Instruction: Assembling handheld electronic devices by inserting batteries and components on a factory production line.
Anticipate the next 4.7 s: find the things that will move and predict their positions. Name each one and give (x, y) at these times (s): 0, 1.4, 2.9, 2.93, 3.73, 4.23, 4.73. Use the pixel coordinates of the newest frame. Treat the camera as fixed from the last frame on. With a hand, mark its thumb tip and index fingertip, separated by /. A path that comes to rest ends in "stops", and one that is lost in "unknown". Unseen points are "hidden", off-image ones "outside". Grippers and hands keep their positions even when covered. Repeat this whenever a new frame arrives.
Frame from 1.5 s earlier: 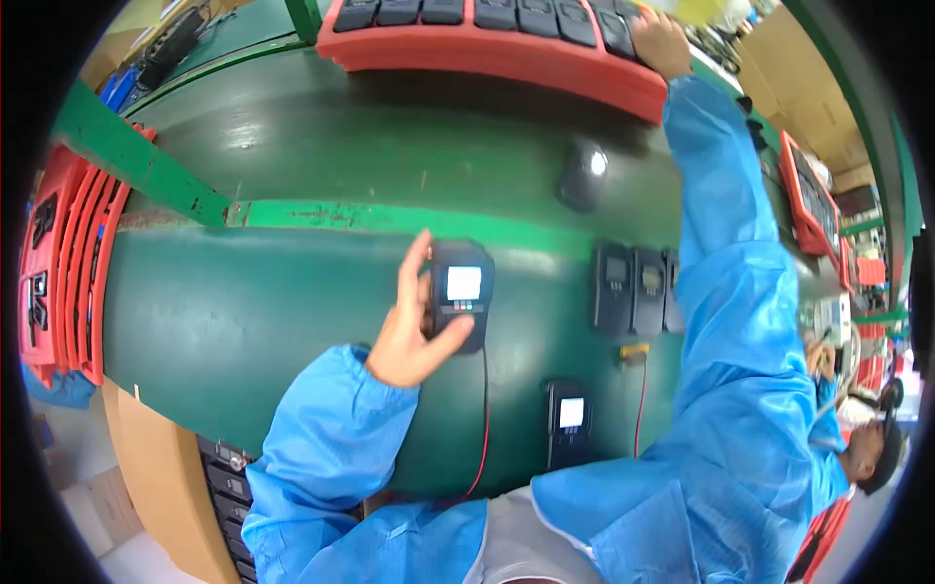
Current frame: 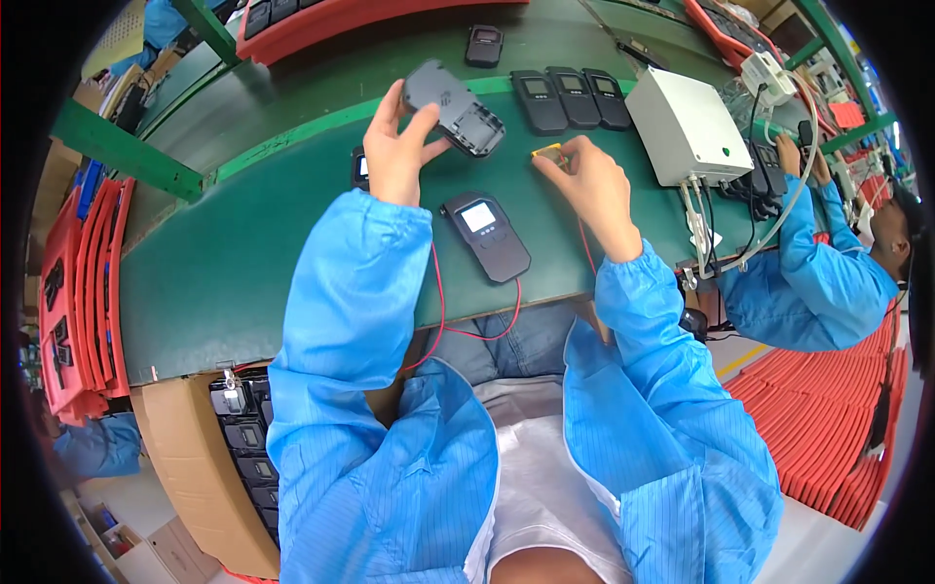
black handheld tester: (454, 108) (453, 127) (577, 208) (576, 209) (563, 210) stops
bunch of three black testers: hidden hidden (322, 429) (322, 429) (336, 435) (331, 443) (343, 479)
yellow wired dummy battery pack: (548, 153) (499, 145) hidden hidden hidden hidden hidden
left hand: (442, 114)/(414, 86) (482, 156)/(418, 88) (467, 359)/(460, 322) (474, 359)/(470, 325) (313, 416)/(305, 382) (325, 463)/(316, 420) (333, 495)/(329, 457)
right hand: (546, 165)/(570, 149) (489, 172)/(509, 129) (590, 214)/(585, 181) (589, 214)/(584, 181) (604, 200)/(604, 178) (609, 205)/(606, 188) (609, 208)/(604, 192)

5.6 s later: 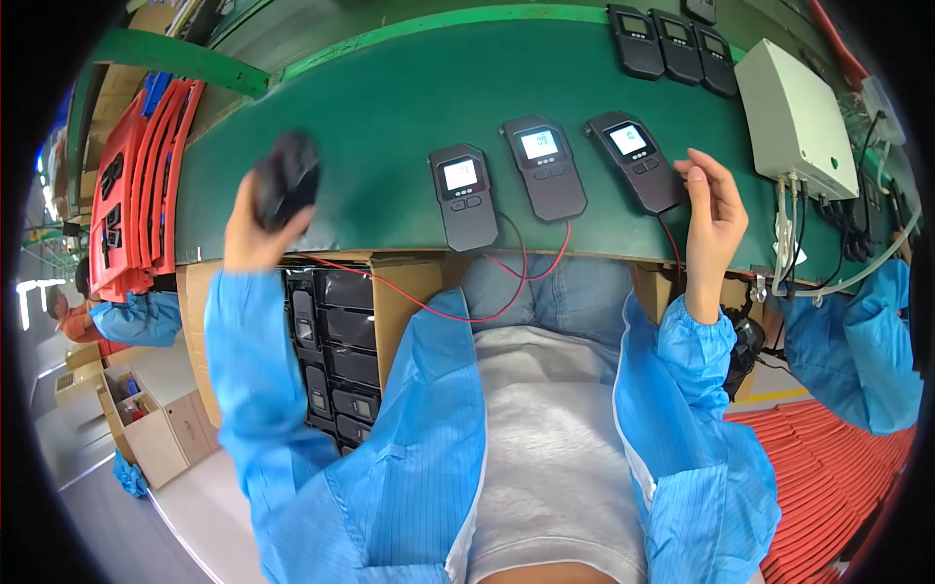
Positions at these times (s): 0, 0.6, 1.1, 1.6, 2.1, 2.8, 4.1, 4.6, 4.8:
bunch of three black testers: (286, 178) (390, 54) (397, 71) (416, 75) stops
bunch of three black testers: (352, 428) hidden hidden hidden (357, 439) (362, 450) (194, 277) (330, 85) (312, 100)
left hand: (310, 213)/(272, 168) (402, 64)/(358, 72) (367, 70)/(336, 73) (299, 272)/(291, 256) (362, 427)/(360, 401) (361, 451)/(361, 414) (228, 283)/(195, 267) (344, 81)/(307, 70) (320, 94)/(284, 92)

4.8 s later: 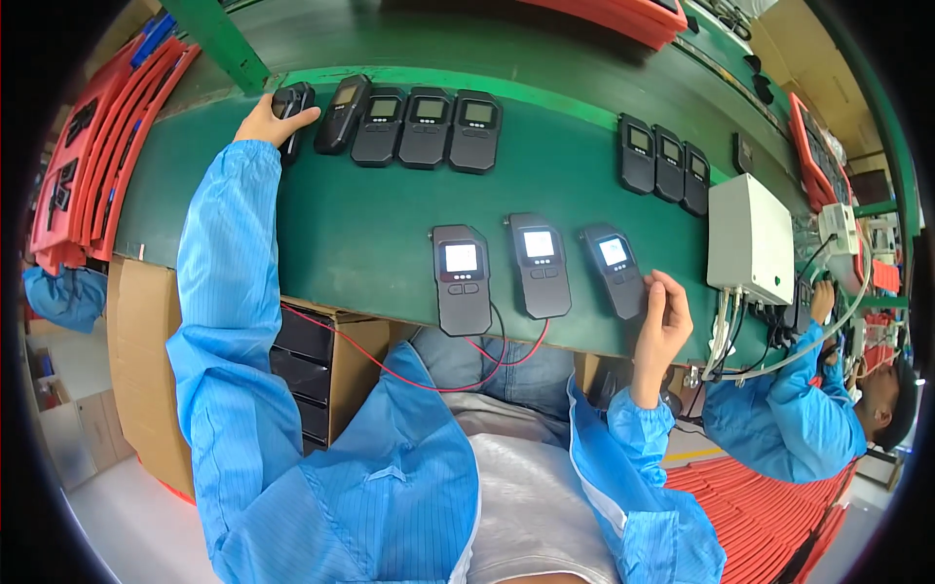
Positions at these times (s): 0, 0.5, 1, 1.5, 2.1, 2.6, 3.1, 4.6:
bunch of three black testers: (307, 117) (310, 127) (287, 129) (322, 117) stops
bunch of three black testers: hidden hidden hidden hidden hidden hidden (242, 338) (234, 478)
left hand: (319, 114)/(279, 97) (310, 111)/(273, 83) (326, 166)/(319, 116) (342, 155)/(332, 99) (271, 513)/(256, 521) (278, 515)/(250, 514) (252, 356)/(230, 317) (238, 475)/(219, 456)
right hand: (659, 283)/(656, 271) (659, 281)/(655, 270) (655, 282)/(650, 271) (653, 282)/(649, 271) (649, 285)/(645, 277) (656, 281)/(651, 271) (659, 282)/(654, 269) (649, 266)/(650, 249)

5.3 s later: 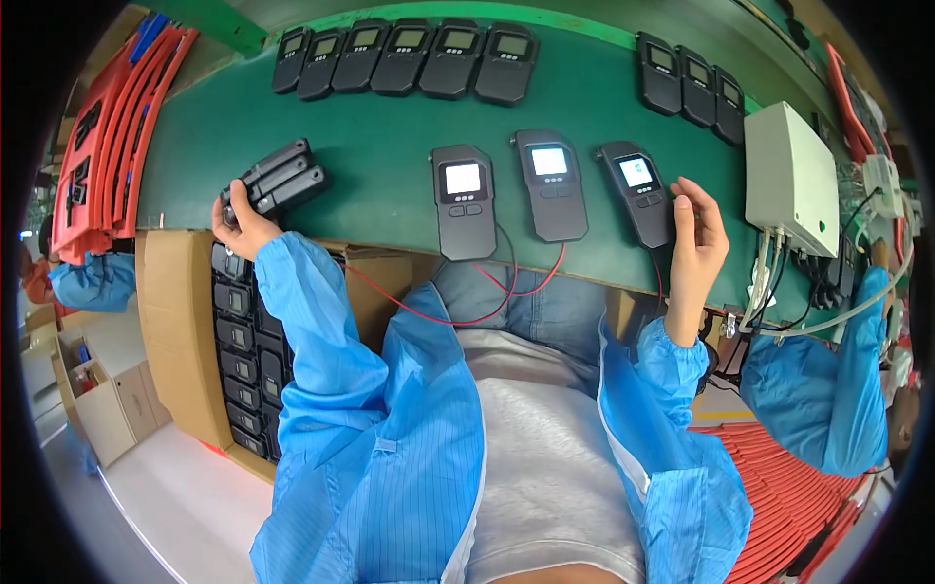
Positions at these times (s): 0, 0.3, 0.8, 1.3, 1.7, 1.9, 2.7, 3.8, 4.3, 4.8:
black handheld tester: (552, 184) (552, 184) (552, 184) (566, 189) (608, 183) (595, 157) outside stops
black handheld tester: (659, 74) (659, 74) (659, 74) (659, 74) (659, 74) (659, 74) (626, 76) (416, 255) (436, 265) (593, 205)
bunch of three black testers: (276, 181) (272, 186) (288, 154) (290, 151) (297, 150) (285, 155) stops
yellow-green wired dummy battery pack: hidden hidden hidden hidden hidden (542, 178) (542, 178) (465, 232) (482, 256) hidden
left hand: (234, 183)/(220, 195) (223, 180)/(208, 192) (268, 145)/(240, 138) (328, 202)/(288, 139) (347, 189)/(309, 131) (366, 165)/(314, 123) (424, 235)/(431, 216) (432, 278)/(412, 197) (499, 315)/(435, 193) (475, 235)/(449, 147)
right hand: (684, 200)/(683, 184) (682, 199)/(680, 183) (660, 206)/(670, 187) (554, 189)/(570, 164) (652, 171)/(622, 161) (647, 131)/(603, 130) (627, 93)/(638, 63) (480, 299)/(486, 263) (491, 295)/(497, 260) (591, 226)/(619, 184)

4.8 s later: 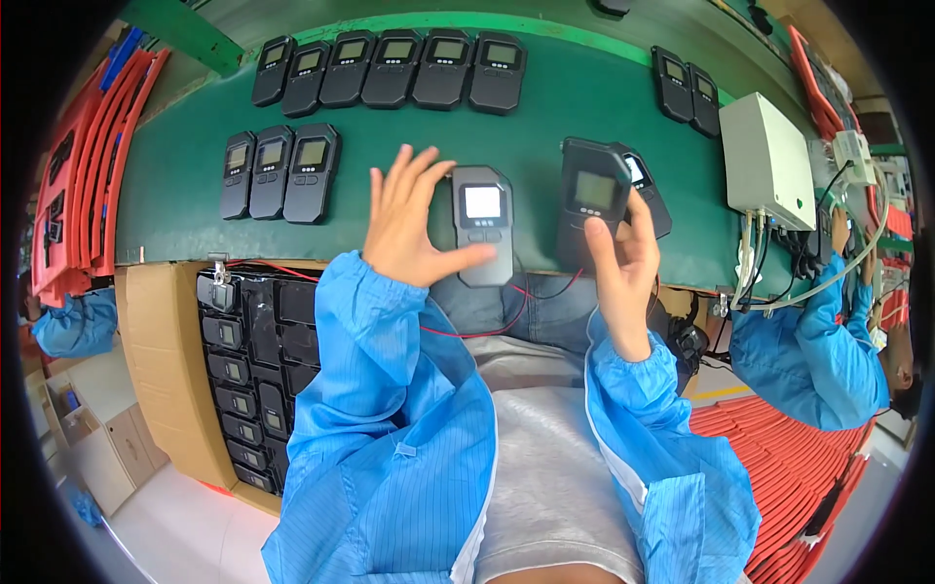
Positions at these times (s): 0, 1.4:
black handheld tester: (482, 225) (476, 180)
black handheld tester: (592, 204) (562, 173)
left hand: (473, 242)/(444, 156) (505, 229)/(439, 106)
right hand: (590, 224)/(612, 182) (481, 263)/(480, 209)

